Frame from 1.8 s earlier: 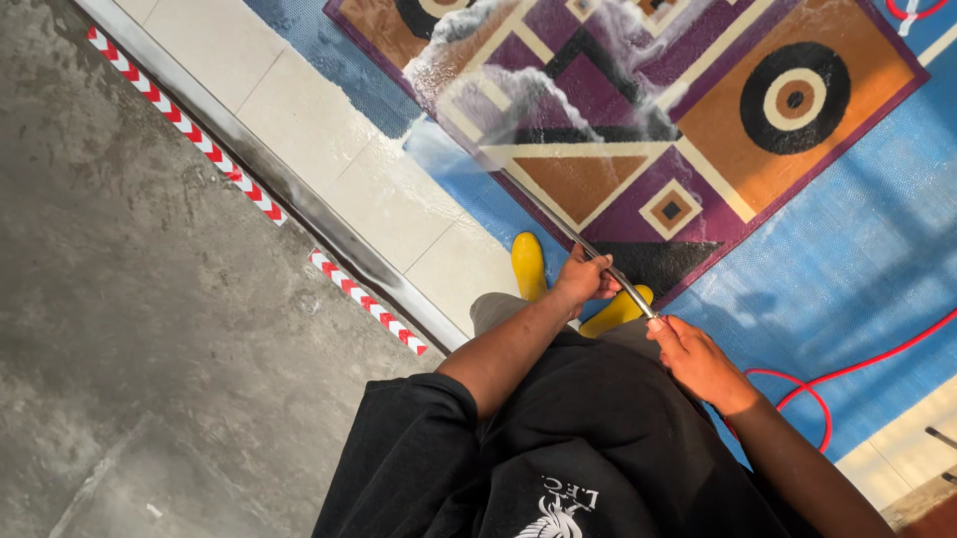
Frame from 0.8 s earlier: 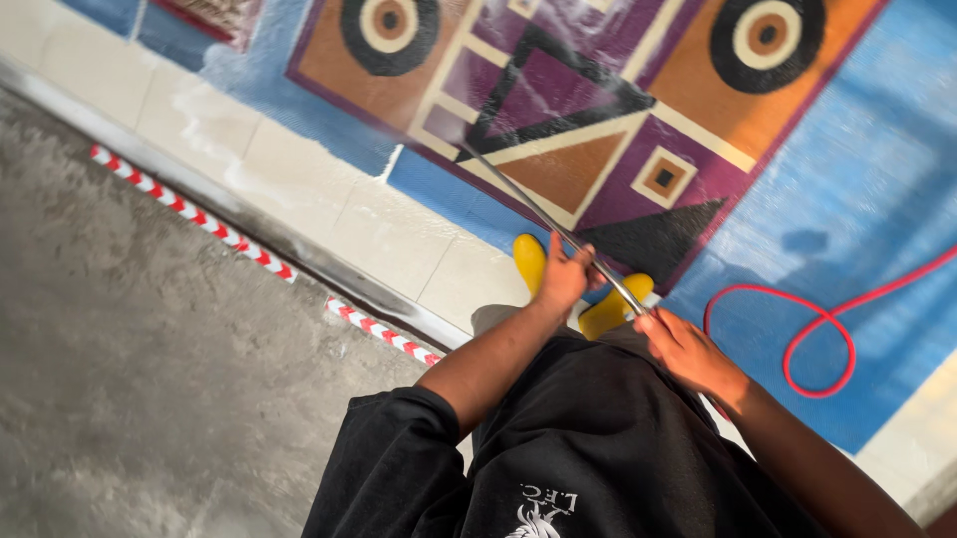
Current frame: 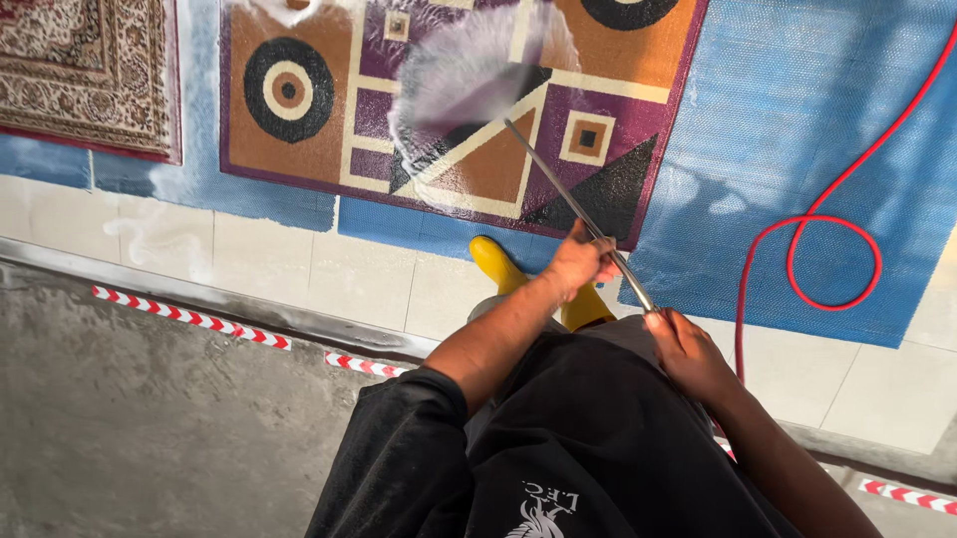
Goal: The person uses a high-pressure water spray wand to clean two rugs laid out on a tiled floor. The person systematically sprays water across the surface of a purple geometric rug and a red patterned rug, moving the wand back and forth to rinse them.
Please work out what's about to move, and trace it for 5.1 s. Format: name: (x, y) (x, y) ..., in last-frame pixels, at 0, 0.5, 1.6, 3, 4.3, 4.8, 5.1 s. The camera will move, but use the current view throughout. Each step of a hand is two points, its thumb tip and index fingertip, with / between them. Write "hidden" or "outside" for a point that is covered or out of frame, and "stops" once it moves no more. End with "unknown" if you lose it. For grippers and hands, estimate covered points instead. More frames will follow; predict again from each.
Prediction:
metal spray wand with red hose: (595, 232) (632, 274) (704, 300) (780, 122) outside outside outside
left hand: (611, 239)/(602, 228) (649, 288)/(645, 284) (706, 312)/(695, 299) (782, 148)/(776, 152) outside (854, 9)/(843, 21) outside
right hand: (655, 314)/(648, 332) (707, 360)/(690, 376) (766, 388)/(743, 405) (853, 159)/(813, 209) outside outside outside

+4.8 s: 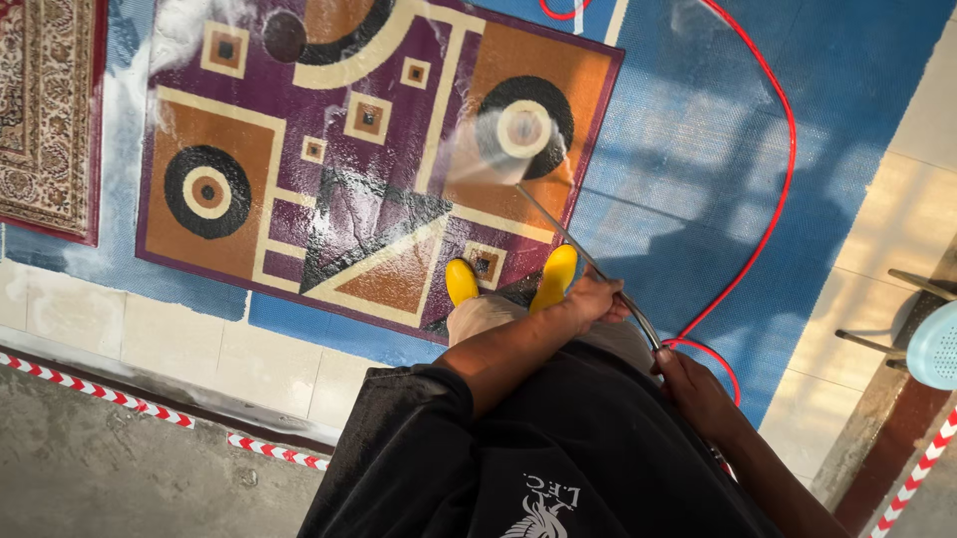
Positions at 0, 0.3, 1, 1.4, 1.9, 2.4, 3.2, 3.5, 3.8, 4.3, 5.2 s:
metal spray wand with red hose: (601, 273) (562, 246) (543, 282) (606, 211) (677, 4) outside outside (542, 66) (505, 222) (464, 214) (567, 482)
left hand: (620, 282)/(616, 283) (577, 248)/(572, 239) (547, 292)/(545, 276) (519, 254)/(526, 251) (528, 152)/(529, 147) (536, 117)/(532, 115) (575, 63)/(572, 65) (551, 98)/(550, 96) (536, 232)/(547, 239) (488, 213)/(489, 202) (579, 459)/(591, 473)
right hand: (666, 347)/(655, 377) (611, 328)/(605, 349) (585, 380)/(571, 397) (637, 289)/(619, 309) (717, 73)/(694, 111) (762, 38)/(741, 81) (669, 64)/(658, 98) (603, 164)/(597, 188) (560, 285)/(561, 315) (511, 301)/(512, 318) outside

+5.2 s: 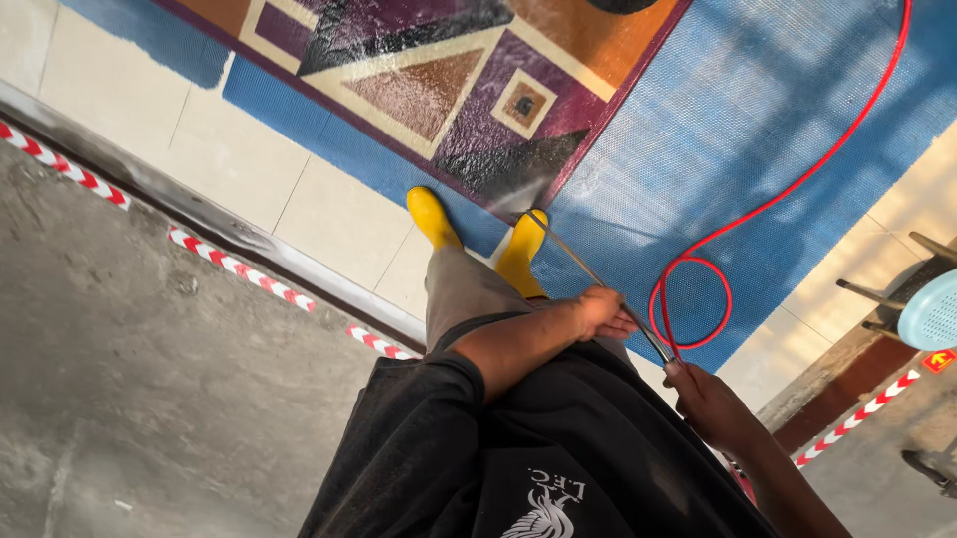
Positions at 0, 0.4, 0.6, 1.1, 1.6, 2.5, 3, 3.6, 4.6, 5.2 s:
metal spray wand with red hose: (618, 302) (551, 266) (510, 243) (409, 173) (537, 273) (417, 205) (303, 93) outside outside outside
left hand: (623, 293)/(633, 308) (560, 258)/(571, 265) (523, 234)/(538, 244) (428, 167)/(419, 158) (562, 268)/(570, 273) (440, 199)/(454, 204) (330, 91)/(333, 96) outside outside (158, 33)/(171, 19)
right hand: (673, 359)/(670, 388) (593, 328)/(604, 345) (547, 303)/(558, 319) (456, 241)/(473, 256) (561, 320)/(584, 343) (437, 253)/(463, 273) (325, 123)/(363, 151) outside outside/(39, 41) (31, 37)/(52, 75)

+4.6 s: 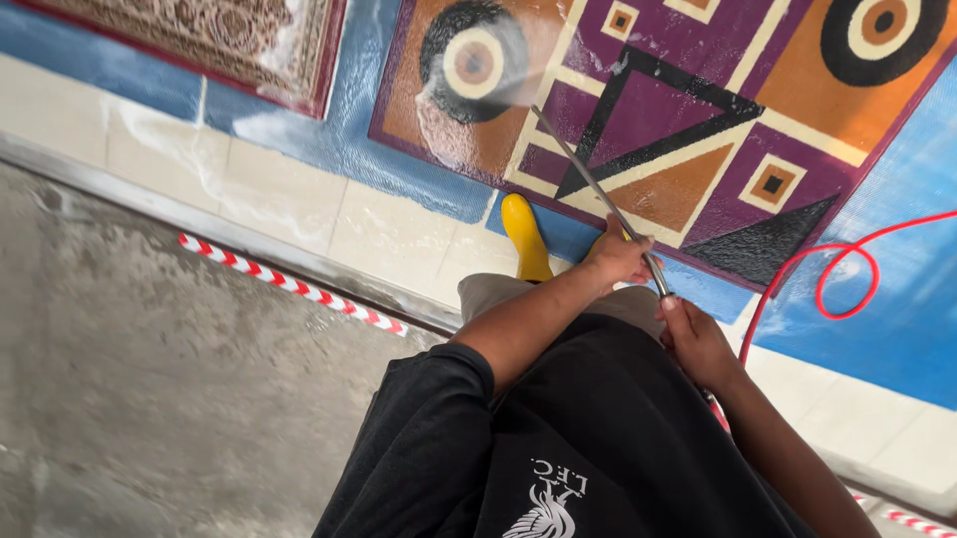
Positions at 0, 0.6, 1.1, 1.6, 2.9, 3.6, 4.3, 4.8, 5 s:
metal spray wand with red hose: (625, 224) (646, 254) (675, 283) (733, 240) (797, 379) (876, 256) (908, 289) (874, 415) (880, 438)
left hand: (648, 237)/(630, 227) (662, 265)/(639, 241) (688, 308)/(657, 285) (742, 270)/(705, 220) (795, 401)/(768, 395) (862, 283)/(820, 241) (894, 325)/(850, 273) (861, 429)/(812, 386) (863, 449)/(830, 429)
right hand: (667, 300)/(658, 321) (682, 329)/(666, 344) (710, 366)/(686, 384) (754, 341)/(727, 348) (865, 476)/(823, 486) (922, 352)/(876, 358) (945, 395)/(893, 399) (941, 507)/(899, 514) (951, 530)/outside

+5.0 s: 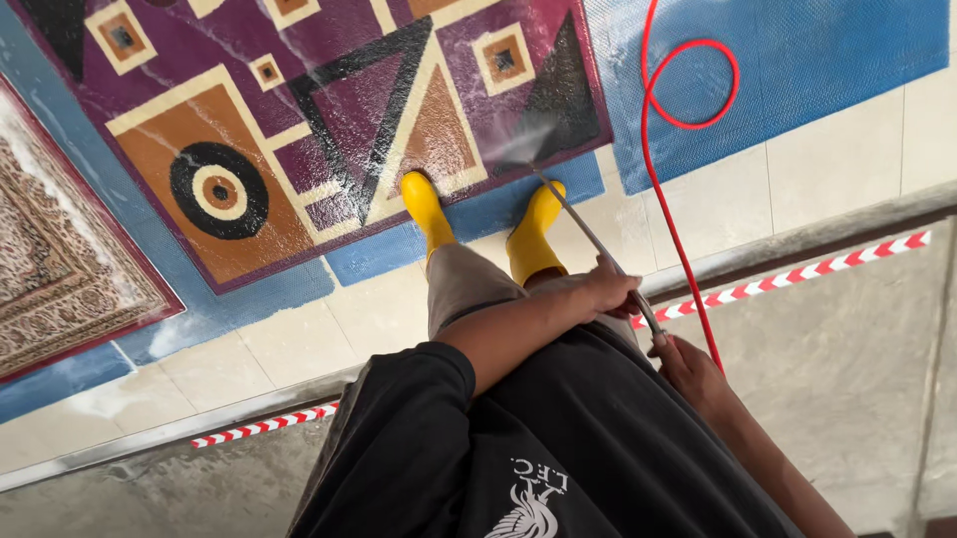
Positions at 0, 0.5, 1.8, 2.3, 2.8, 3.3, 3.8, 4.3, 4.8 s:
metal spray wand with red hose: (613, 266) (612, 189) outside (640, 62) outside outside outside outside outside
left hand: (639, 276)/(618, 272) (641, 224)/(593, 193) outside (687, 93)/(671, 113) outside outside outside outside outside
right hand: (662, 336)/(653, 363) (666, 289)/(652, 302) outside/(587, 12) (679, 60)/(664, 116) outside outside outside outside outside

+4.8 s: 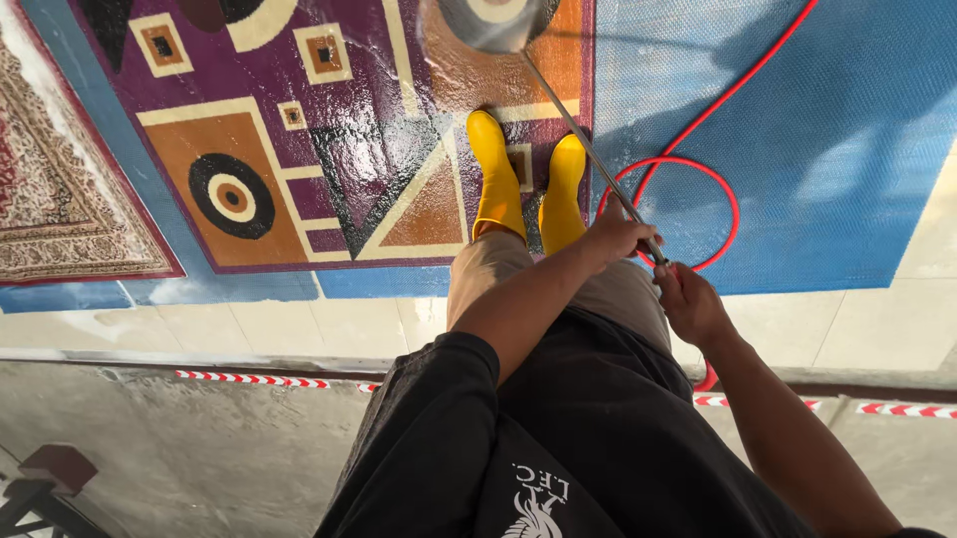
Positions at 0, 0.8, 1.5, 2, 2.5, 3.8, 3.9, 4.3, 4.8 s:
metal spray wand with red hose: (612, 184) (566, 108) (599, 138) (564, 55) (499, 80) (396, 44) (400, 47) (468, 60) outside
left hand: (651, 227)/(628, 197) (603, 157)/(577, 120) (644, 195)/(625, 168) (610, 99)/(585, 68) (553, 115)/(512, 82) (448, 74)/(433, 55) (460, 80)/(457, 65) (521, 80)/(517, 68) outside
right hand: (660, 267)/(658, 286) (602, 190)/(602, 219) (629, 229)/(617, 262) (604, 130)/(606, 166) (555, 153)/(576, 178) (448, 115)/(475, 137) (456, 122)/(482, 151) (504, 124)/(523, 161) (407, 42)/(435, 74)

